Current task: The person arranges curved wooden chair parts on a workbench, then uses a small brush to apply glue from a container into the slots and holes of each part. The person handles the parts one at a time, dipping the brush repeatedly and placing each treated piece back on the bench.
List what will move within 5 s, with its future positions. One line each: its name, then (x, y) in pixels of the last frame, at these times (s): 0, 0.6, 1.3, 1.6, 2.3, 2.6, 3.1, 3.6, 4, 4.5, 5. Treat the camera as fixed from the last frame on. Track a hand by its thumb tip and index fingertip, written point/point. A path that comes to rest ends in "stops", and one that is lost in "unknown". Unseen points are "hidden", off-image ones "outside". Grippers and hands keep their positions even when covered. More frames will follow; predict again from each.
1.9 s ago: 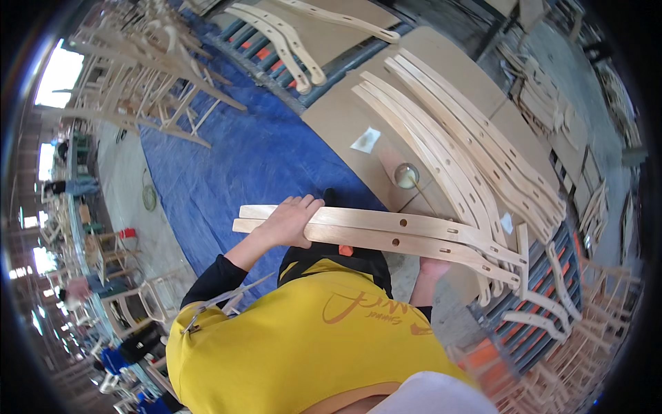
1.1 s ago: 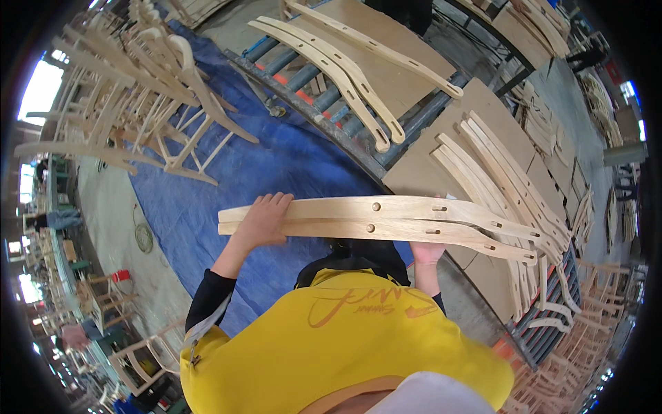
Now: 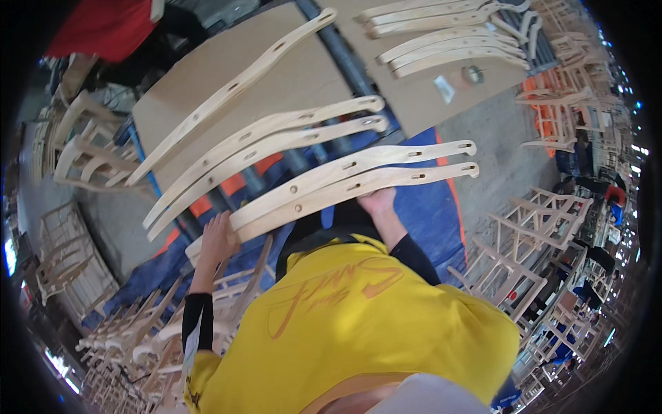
pair of curved wooden chair legs: (326, 186) (267, 180) (272, 170) (270, 169) (237, 187) stops
bunch of three curved wooden chair legs: (434, 16) (434, 16) (434, 16) (434, 16) (434, 16) (434, 16) (434, 16) (435, 12) (450, 20) (403, 54) (230, 64)
left hand: (236, 246)/(228, 212) (202, 242)/(191, 211) (199, 231)/(189, 203) (201, 232)/(187, 204) (245, 201)/(225, 166) (306, 134)/(300, 89) (378, 41)/(367, 3) (385, 42)/(377, 7) (386, 61)/(376, 22) (308, 202)/(276, 146) (200, 209)/(169, 170)
right hand: (389, 169)/(371, 159) (334, 169)/(315, 164) (327, 157)/(307, 156) (320, 167)/(311, 179) (348, 176)/(350, 187) (373, 150)/(369, 159) (420, 114)/(410, 117) (429, 109)/(420, 111) (442, 66)/(421, 61) (390, 57)/(368, 47) (272, 52)/(249, 50)

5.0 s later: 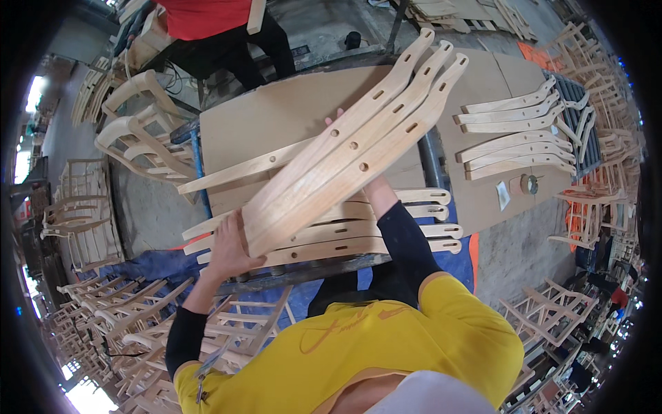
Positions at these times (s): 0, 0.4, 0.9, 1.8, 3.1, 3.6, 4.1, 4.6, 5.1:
pair of curved wooden chair legs: (316, 241) (316, 241) (316, 241) (316, 241) (316, 241) (316, 241) (316, 241) (334, 239) (333, 237)
bunch of three curved wooden chair legs: (350, 145) (288, 129) (280, 119) (290, 131) (309, 108) stops
left hand: (260, 258)/(236, 208) (196, 204)/(191, 158) (200, 171)/(201, 131) (200, 177)/(200, 138) (360, 288)/(355, 277) (327, 281)/(324, 273) (264, 257)/(248, 236) (259, 257)/(253, 228) (259, 258)/(253, 231)
right hand: (373, 125)/(349, 111) (323, 129)/(299, 121) (322, 90)/(313, 104) (325, 118)/(324, 99) (468, 273)/(469, 271) (450, 244)/(440, 243) (461, 240)/(436, 232) (454, 250)/(432, 238) (449, 247)/(429, 239)

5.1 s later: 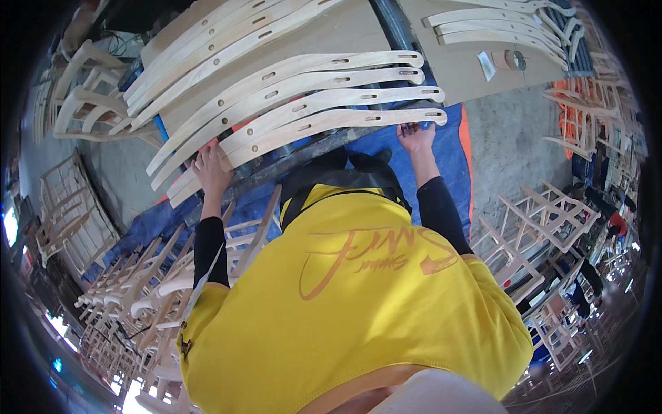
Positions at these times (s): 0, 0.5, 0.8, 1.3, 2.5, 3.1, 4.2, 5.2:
pair of curved wooden chair legs: (295, 118) (303, 110) (301, 103) (325, 105) stops
short straight wooden block: (551, 24) (551, 24) (551, 24) (551, 24) (551, 24) (551, 24) (567, 79) (568, 95)
left hand: (227, 169)/(214, 141) (226, 169)/(208, 141) (236, 172)/(211, 138) (375, 126)/(371, 106) (548, 145)/(550, 140) (554, 97)/(550, 85) (555, 100)/(548, 87) (567, 112)/(570, 100)
right hand: (435, 123)/(410, 116) (433, 102)/(404, 97) (414, 109)/(396, 107) (440, 185)/(436, 183) (519, 188)/(515, 187) (563, 64)/(562, 60) (562, 93)/(561, 88) (563, 106)/(563, 101)

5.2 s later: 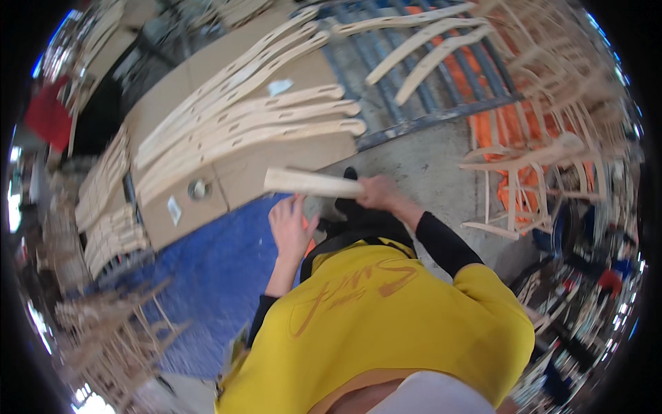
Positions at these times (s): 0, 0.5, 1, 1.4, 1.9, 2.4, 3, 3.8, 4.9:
short straight wooden block: (316, 184) (321, 190) (301, 218) (317, 214) (314, 205) (304, 211) (305, 242) (306, 236) (309, 236)
single curved wooden chair leg: (416, 41) (416, 41) (423, 38) (429, 39) (448, 48) (405, 42) (300, 76) (304, 88) (297, 99)
left hand: (314, 216)/(304, 196) (328, 197)/(318, 183) (314, 231)/(306, 234) (324, 235)/(316, 233) (320, 223)/(310, 221) (309, 226)/(298, 219) (318, 253)/(305, 255) (316, 247)/(303, 245) (319, 245)/(307, 244)
right hand: (359, 198)/(364, 188) (355, 165)/(347, 144) (388, 56)/(418, 59) (398, 53)/(405, 61) (425, 67)/(426, 71) (402, 96)/(406, 93) (352, 118)/(345, 107) (354, 129)/(351, 112) (359, 136)/(359, 120)

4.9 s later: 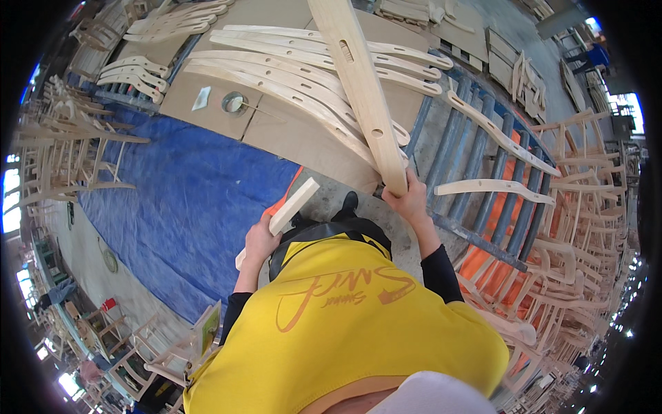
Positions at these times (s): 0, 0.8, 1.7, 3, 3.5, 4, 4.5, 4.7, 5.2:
short straight wooden block: (279, 219) (280, 225) (281, 226) (281, 231) (282, 229) (282, 222) (283, 204) (286, 203) (304, 215)
single curved wooden chair leg: (372, 119) (322, 126) (283, 151) (299, 139) (313, 132) (331, 119) (470, 148) (496, 175) (488, 186)
left hand: (279, 232)/(272, 223) (282, 234)/(273, 226) (282, 237)/(274, 227) (283, 241)/(275, 231) (284, 240)/(277, 231) (280, 236)/(272, 225) (277, 221)/(271, 212) (281, 220)/(275, 211) (303, 228)/(295, 216)
right hand: (386, 187)/(398, 176) (368, 205)/(365, 178) (365, 201)/(367, 180) (360, 218)/(359, 198) (365, 215)/(363, 199) (365, 206)/(365, 187) (429, 189)/(431, 187) (455, 188)/(453, 190) (474, 174)/(469, 175)

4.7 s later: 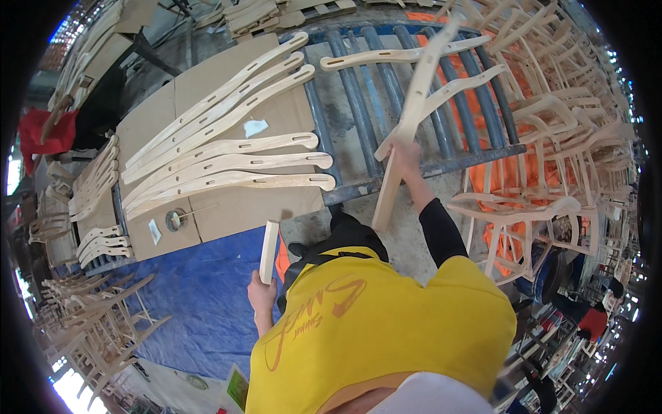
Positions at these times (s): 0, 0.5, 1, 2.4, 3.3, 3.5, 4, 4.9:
short straight wooden block: (267, 264) (285, 264) (289, 276) (257, 291) (272, 281) (272, 281) (314, 302) (330, 308)
single curved wooden chair leg: (417, 98) (429, 103) (406, 96) (418, 87) (418, 87) (418, 87) (418, 87) hidden
left hand: (272, 279)/(263, 275) (292, 274)/(279, 270) (298, 274)/(285, 270) (264, 295)/(255, 288) (282, 292)/(277, 293) (284, 290)/(279, 292) (325, 304)/(325, 310) (347, 308)/(343, 318)
right hand: (391, 140)/(392, 142) (409, 104)/(406, 107) (405, 93)/(406, 99) (328, 221)/(326, 215) (336, 212)/(339, 209) (320, 179)/(321, 179) (264, 89)/(260, 83) (243, 86)/(235, 76)

